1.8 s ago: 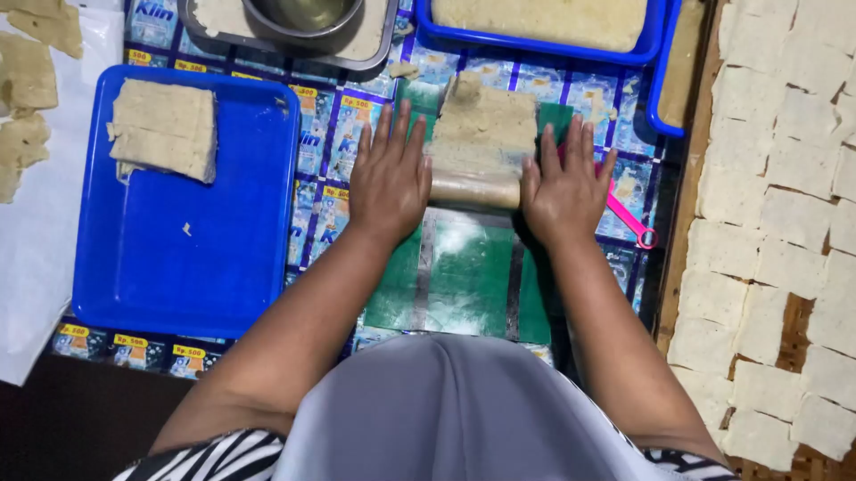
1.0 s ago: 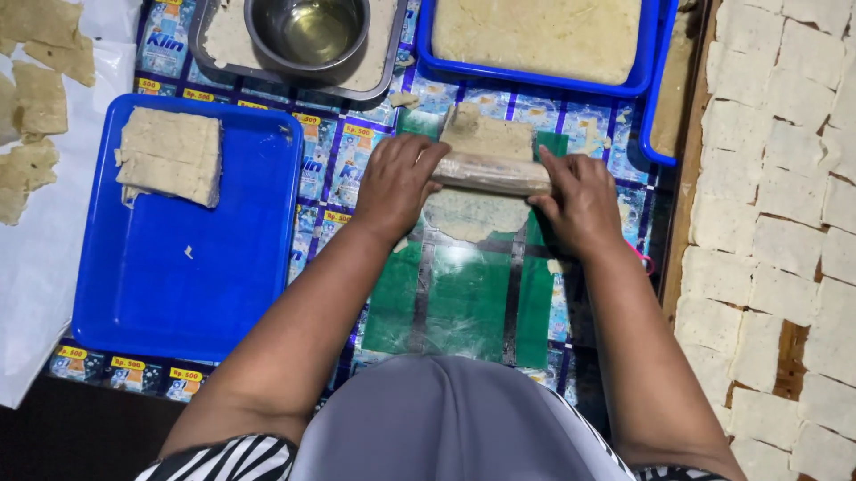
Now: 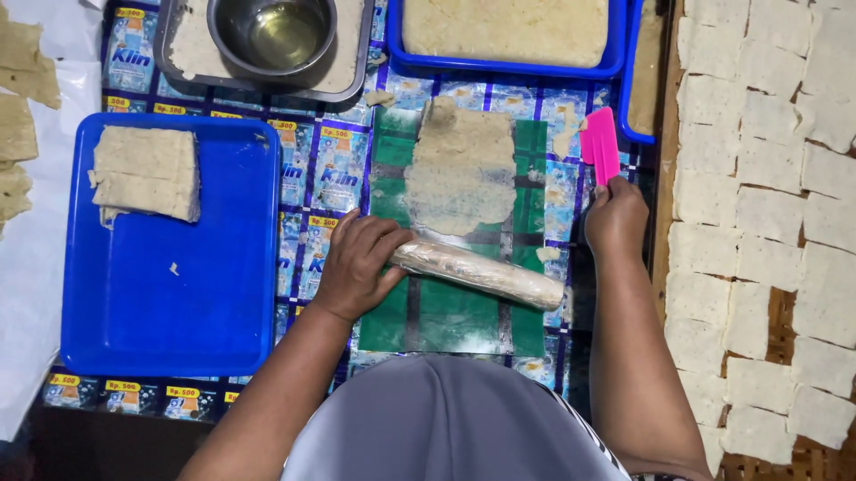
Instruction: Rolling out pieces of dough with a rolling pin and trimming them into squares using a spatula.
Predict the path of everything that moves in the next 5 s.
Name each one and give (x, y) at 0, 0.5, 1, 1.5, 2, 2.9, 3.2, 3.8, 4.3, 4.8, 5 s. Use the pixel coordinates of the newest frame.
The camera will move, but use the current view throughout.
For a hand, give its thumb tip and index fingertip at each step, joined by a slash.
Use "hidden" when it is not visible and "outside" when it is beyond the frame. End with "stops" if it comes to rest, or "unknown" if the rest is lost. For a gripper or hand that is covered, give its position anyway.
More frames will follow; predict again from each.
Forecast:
wooden rolling pin: (463, 267) (460, 270) (459, 270) (459, 270) (460, 271) (462, 272) (459, 272) (462, 181) (463, 193) (462, 200) (462, 227)
pink spatula: (606, 171) (587, 226) (563, 185) (532, 202) (553, 183) (523, 206) (552, 216) (582, 247) stops
left hand: (408, 265)/(412, 234) (414, 267)/(411, 234) (418, 270)/(410, 235) (417, 272)/(411, 237) (417, 270)/(411, 236) (420, 273)/(411, 236) (416, 272)/(412, 235) (425, 198)/(414, 158) (415, 149)/(401, 101) (415, 161)/(402, 118) (415, 218)/(403, 171)
right hand: (600, 189)/(604, 189) (583, 246)/(583, 250) (570, 199)/(570, 193) (548, 215)/(549, 204) (559, 194)/(559, 184) (553, 223)/(537, 199) (577, 236)/(566, 207) (526, 164)/(528, 147) (524, 160)/(537, 122) (518, 164)/(534, 127) (516, 220)/(539, 181)

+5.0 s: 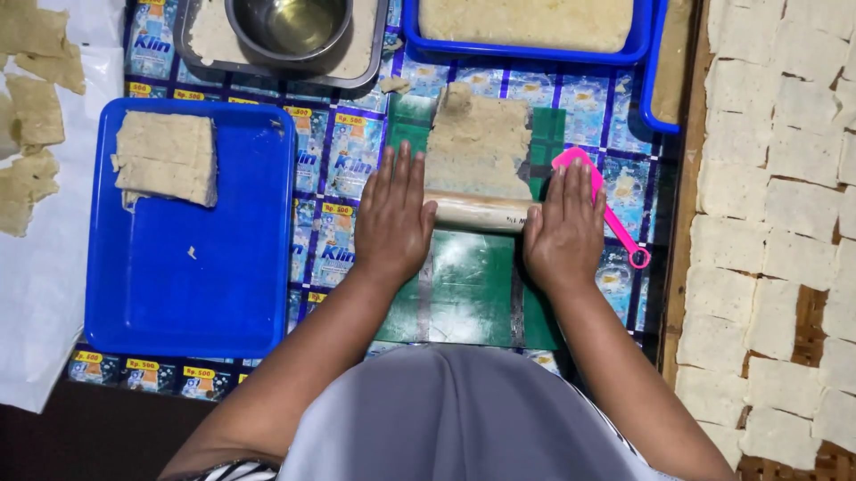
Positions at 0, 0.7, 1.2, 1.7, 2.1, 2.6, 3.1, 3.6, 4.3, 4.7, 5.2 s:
wooden rolling pin: (479, 214) (471, 213) (474, 160) (466, 203) (476, 149) (467, 208) (473, 249) (442, 242) (345, 203) (342, 215) (344, 216)
pink spatula: (605, 210) (605, 210) (605, 210) (605, 210) (605, 210) (605, 210) (605, 210) (597, 214) (492, 267) (490, 258) (497, 213)
left hand: (433, 203)/(421, 156) (430, 192)/(422, 146) (430, 91)/(411, 38) (418, 204)/(405, 159) (430, 85)/(411, 35) (422, 226)/(415, 184) (454, 265)/(450, 205) (422, 269)/(409, 231) (374, 260)/(369, 218) (383, 287)/(364, 238) (381, 292)/(365, 243)
right hand: (534, 208)/(558, 169) (516, 204)/(549, 167) (537, 100)/(565, 55) (511, 213)/(538, 170) (523, 86)/(556, 40) (508, 223)/(529, 181) (555, 246)/(554, 232) (606, 218)/(615, 211) (520, 255)/(529, 261) (519, 253)/(528, 258) (520, 213)/(530, 220)

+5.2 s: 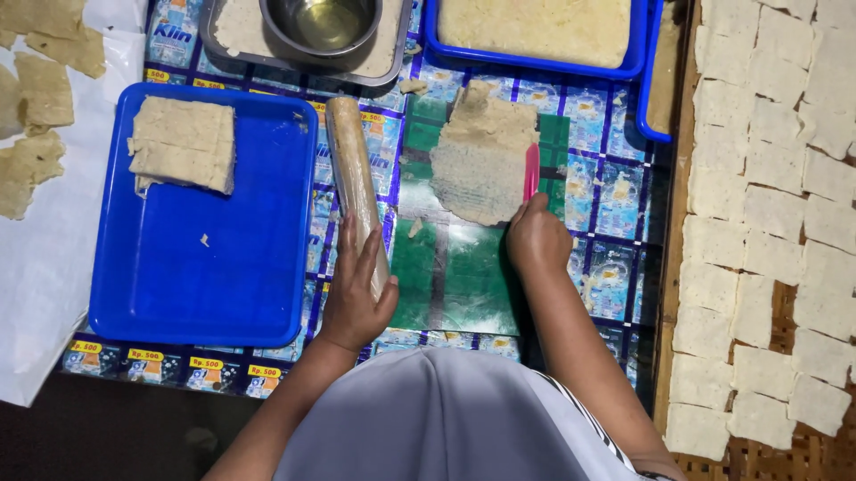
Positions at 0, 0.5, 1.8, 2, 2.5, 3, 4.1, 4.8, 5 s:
pink spatula: (530, 191) (500, 236) (438, 195) (438, 180) (436, 191) (437, 176) (580, 191) (590, 179) (589, 178)
right hand: (525, 204)/(533, 212) (505, 246)/(515, 253) (460, 219)/(467, 226) (459, 207)/(466, 212) (459, 221)/(467, 229) (459, 203)/(466, 209) (594, 204)/(594, 203) (597, 183)/(593, 181) (598, 184)/(592, 185)

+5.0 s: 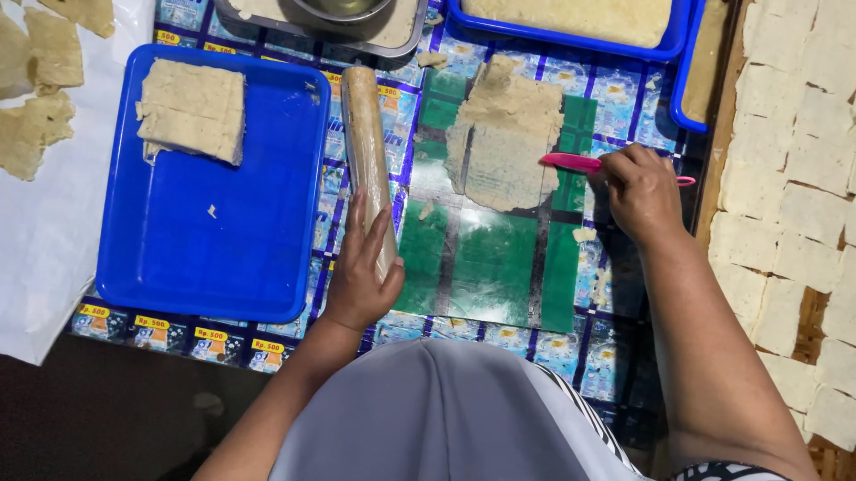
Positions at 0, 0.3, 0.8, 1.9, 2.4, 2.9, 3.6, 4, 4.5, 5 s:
pink spatula: (599, 166) (607, 162) (595, 205) (508, 201) (617, 181) (598, 172) (516, 155) (607, 180) (577, 217) (591, 152)
right hand: (610, 173)/(603, 174) (620, 174)/(612, 167) (610, 214)/(605, 212) (522, 210)/(512, 206) (631, 190)/(626, 193) (616, 182)/(605, 178) (519, 164)/(523, 160) (618, 202)/(613, 176) (579, 233)/(572, 216) (593, 176)/(588, 149)

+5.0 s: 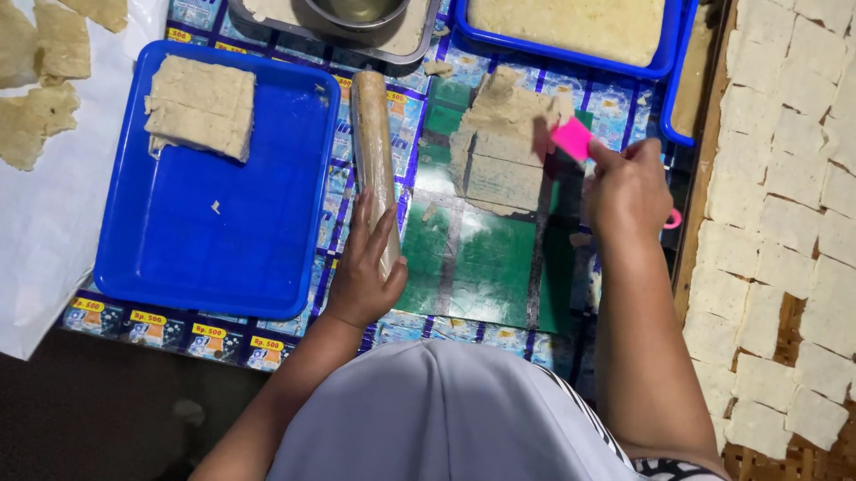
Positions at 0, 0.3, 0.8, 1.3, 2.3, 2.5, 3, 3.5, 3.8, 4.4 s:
wooden rolling pin: (376, 175) (375, 172) (375, 175) (365, 175) (361, 176) (360, 175) (360, 175) (387, 174) (398, 176) (419, 172)
pink spatula: (593, 152) (575, 212) (563, 227) (513, 206) (491, 216) (493, 190) (565, 127) (551, 224) (547, 224) (523, 217)
left hand: (402, 257)/(398, 206) (402, 257)/(399, 206) (402, 255)/(398, 204) (403, 257)/(398, 208) (402, 260)/(398, 208) (402, 260)/(398, 208) (402, 261)/(398, 209) (411, 262)/(405, 208) (417, 258)/(427, 213) (489, 180)/(496, 175)
right hand: (594, 175)/(590, 149) (583, 220)/(575, 208) (568, 237)/(563, 227) (517, 214)/(511, 206) (492, 220)/(491, 213) (496, 195)/(491, 183) (561, 141)/(567, 143) (553, 226)/(552, 236) (546, 225)/(546, 236) (520, 224)/(519, 234)

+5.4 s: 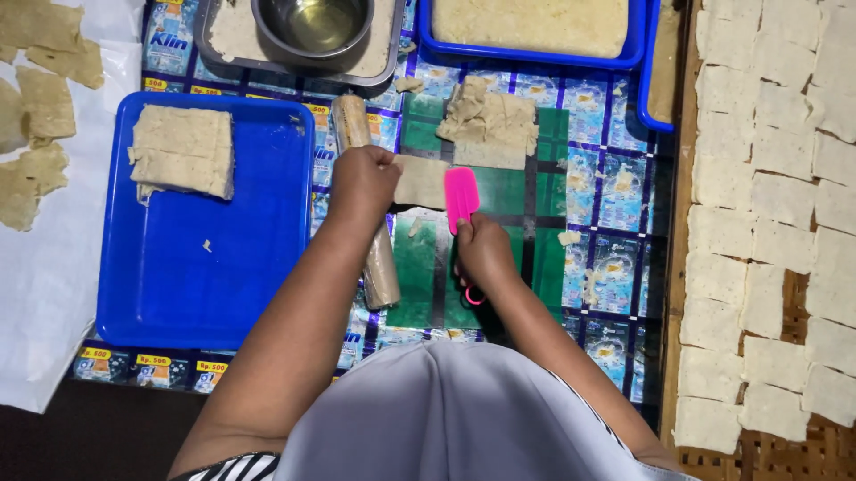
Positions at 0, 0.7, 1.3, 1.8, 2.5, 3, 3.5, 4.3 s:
wooden rolling pin: (365, 203) (365, 203) (365, 203) (365, 203) (365, 203) (365, 203) (478, 202) (437, 207)
pink spatula: (464, 220) (529, 183) (529, 183) (529, 183) (529, 183) (529, 183) (529, 183) (661, 220)
thin cut dough square: (423, 182) (487, 225) (645, 305) outside outside outside outside outside
left hand: (395, 167)/(396, 162) (466, 214)/(470, 203) (522, 272)/(521, 249) (526, 276)/(529, 259) (524, 286)/(524, 264) (519, 286)/(520, 263) (465, 267)/(465, 236) (453, 270)/(452, 245)
right hand: (448, 226)/(452, 244) (553, 207)/(504, 211) (683, 276)/(650, 292) outside outside outside (702, 266)/(694, 251) (660, 267)/(675, 263)

